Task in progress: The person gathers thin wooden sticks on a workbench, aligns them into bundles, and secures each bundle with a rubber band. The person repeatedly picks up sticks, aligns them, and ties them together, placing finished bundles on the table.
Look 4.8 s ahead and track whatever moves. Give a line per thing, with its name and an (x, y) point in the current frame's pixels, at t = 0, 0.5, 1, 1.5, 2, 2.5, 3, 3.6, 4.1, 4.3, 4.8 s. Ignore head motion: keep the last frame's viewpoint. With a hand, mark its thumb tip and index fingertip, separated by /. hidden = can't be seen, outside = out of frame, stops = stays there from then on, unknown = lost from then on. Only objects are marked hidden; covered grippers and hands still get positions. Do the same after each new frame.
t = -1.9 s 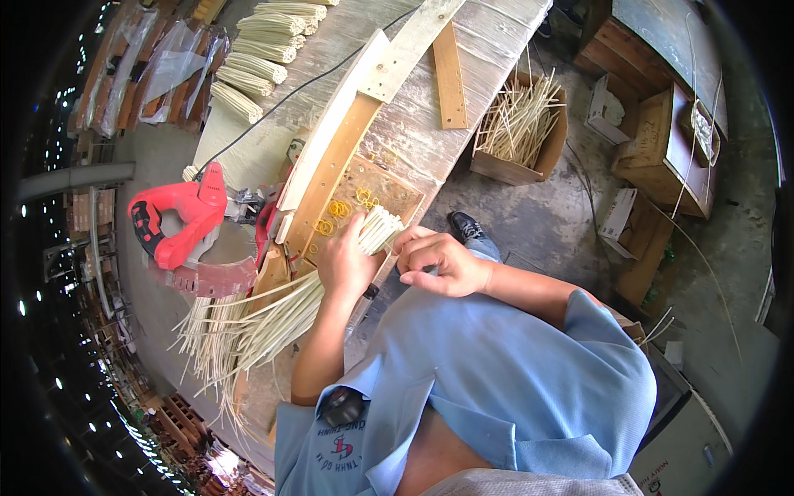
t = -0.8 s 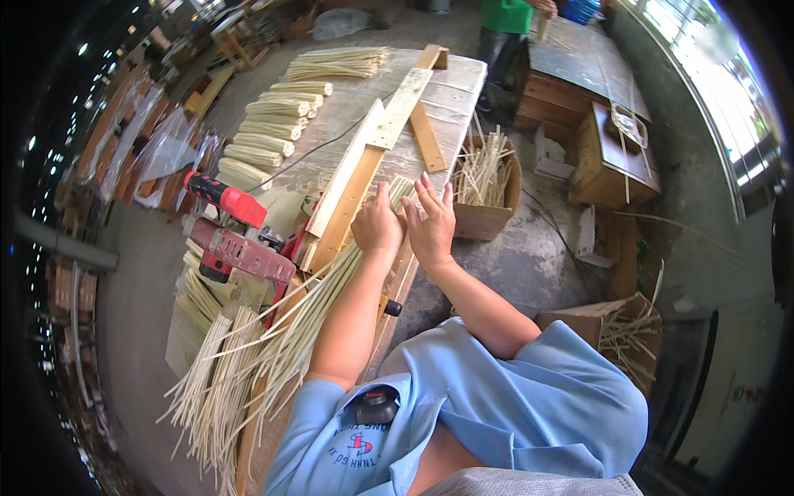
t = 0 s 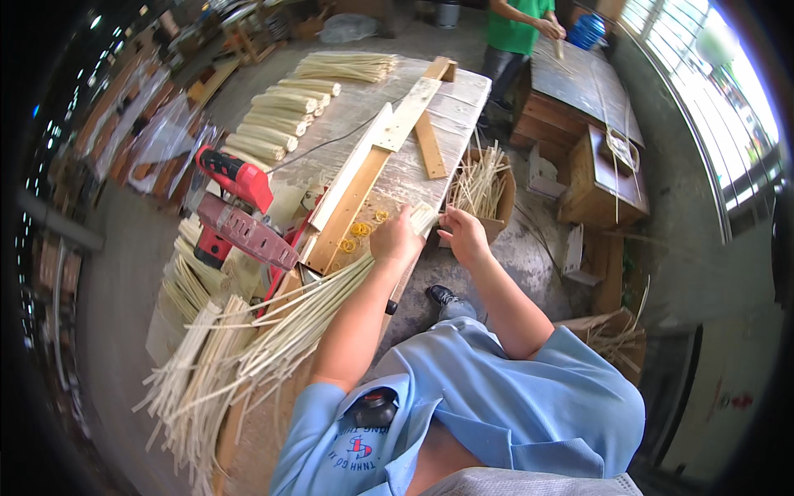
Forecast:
bundle of long thin pale sticks: (325, 298) (343, 314) (333, 315) (325, 312) (324, 313) (323, 315) (331, 325) (330, 336) (339, 343) stops
yellow rubber band: hidden (379, 222) (412, 244) (392, 241) (400, 242) (404, 250) (404, 249) hidden hidden hidden hidden
left hand: (417, 238)/(406, 215) (417, 268)/(404, 248) (404, 262)/(388, 242) (387, 247)/(380, 240) (387, 251)/(375, 240) (393, 256)/(374, 245) (390, 269)/(377, 257) (392, 276)/(377, 266) (401, 288)/(387, 271) stops
right hand: (448, 207)/(443, 211) (375, 220)/(377, 217) (412, 241)/(416, 237) (395, 243)/(398, 243) (403, 241)/(407, 240) (415, 253)/(418, 253) (408, 247)/(408, 248) (389, 221)/(390, 224) (372, 230)/(371, 230) (367, 230)/(366, 232) (351, 230)/(354, 227)

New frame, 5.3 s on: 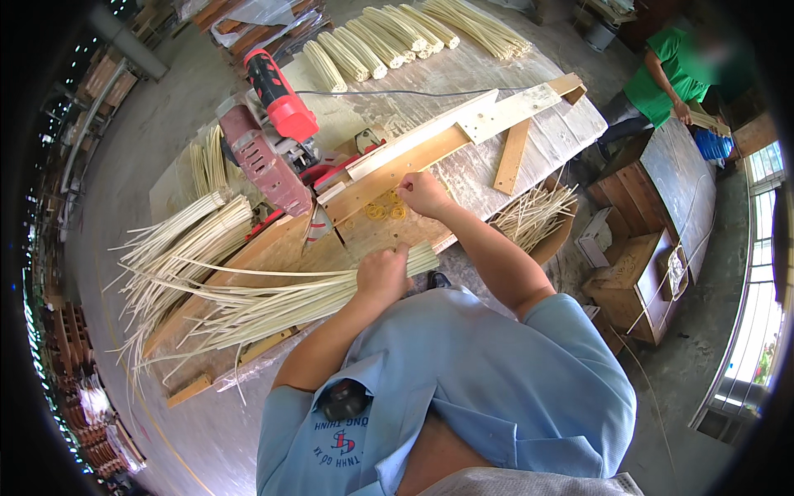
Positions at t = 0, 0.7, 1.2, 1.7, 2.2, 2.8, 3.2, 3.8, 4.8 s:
yellow rubber band: (398, 192) (414, 207) (443, 221) (441, 223) (435, 214) (437, 214) (440, 212) (438, 215) (421, 250)
left hand: (406, 280)/(401, 255) (404, 276)/(399, 254) (401, 266)/(392, 246) stops
right hand: (398, 191)/(402, 190) (417, 202)/(418, 203) (448, 220)/(446, 217) (447, 225)/(444, 220) (442, 215)/(440, 210) (440, 212)/(442, 212) (441, 208)/(443, 212) (438, 206)/(441, 216) (432, 242)/(415, 240)

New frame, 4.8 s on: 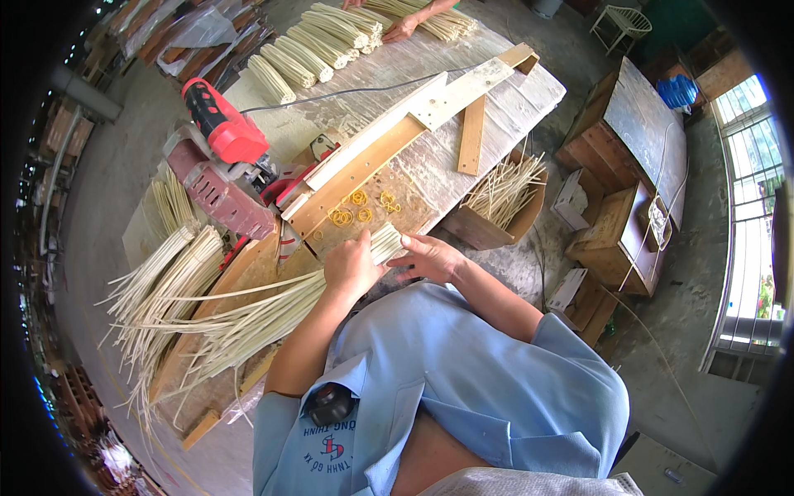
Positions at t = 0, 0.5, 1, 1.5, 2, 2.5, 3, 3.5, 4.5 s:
bundle of long thin pale sticks: (293, 305) (294, 313) (283, 295) (276, 276) (287, 270) (320, 264) (284, 297) (276, 322) (156, 353)
yellow rubber band: (395, 248) (379, 239) (383, 253) (387, 245) (385, 225) (393, 230) (396, 241) hidden hidden
left hand: (375, 265)/(364, 245) (379, 276)/(369, 253) (365, 248)/(352, 230) (372, 235)/(361, 214) (380, 249)/(368, 219) (377, 261)/(365, 235) (381, 271)/(366, 246) (385, 276)/(366, 257) (176, 372)/(160, 339)
right hand: (403, 238)/(387, 238) (371, 228)/(375, 232) (398, 242)/(381, 245) (414, 249)/(421, 231) (393, 226)/(393, 207) (380, 222)/(378, 212) (407, 245)/(396, 209) (400, 261)/(383, 238) (296, 347)/(255, 309)

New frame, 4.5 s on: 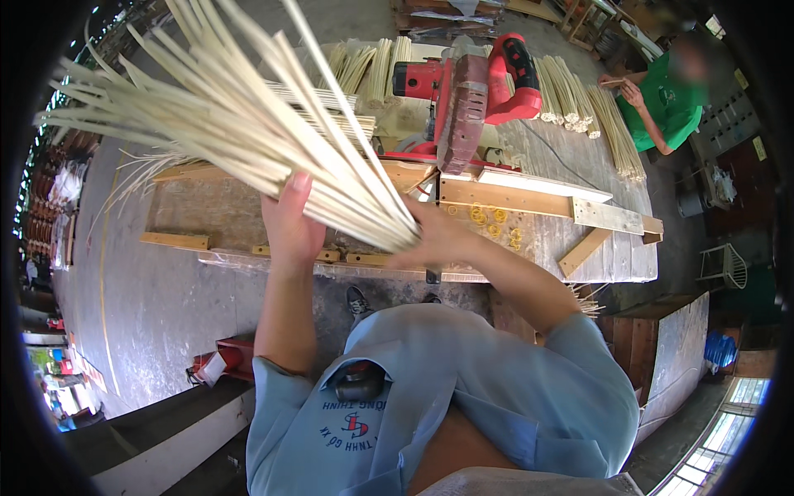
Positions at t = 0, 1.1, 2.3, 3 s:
bundle of long thin pale sticks: (267, 143) (337, 238) (382, 224) (374, 222)
left hand: (296, 174)/(292, 138) (362, 272)/(365, 256) (424, 251)/(430, 240) (461, 250)/(459, 251)
right hand: (390, 266)/(382, 209) (420, 266)/(418, 238) (447, 215)/(451, 214) (491, 251)/(490, 246)

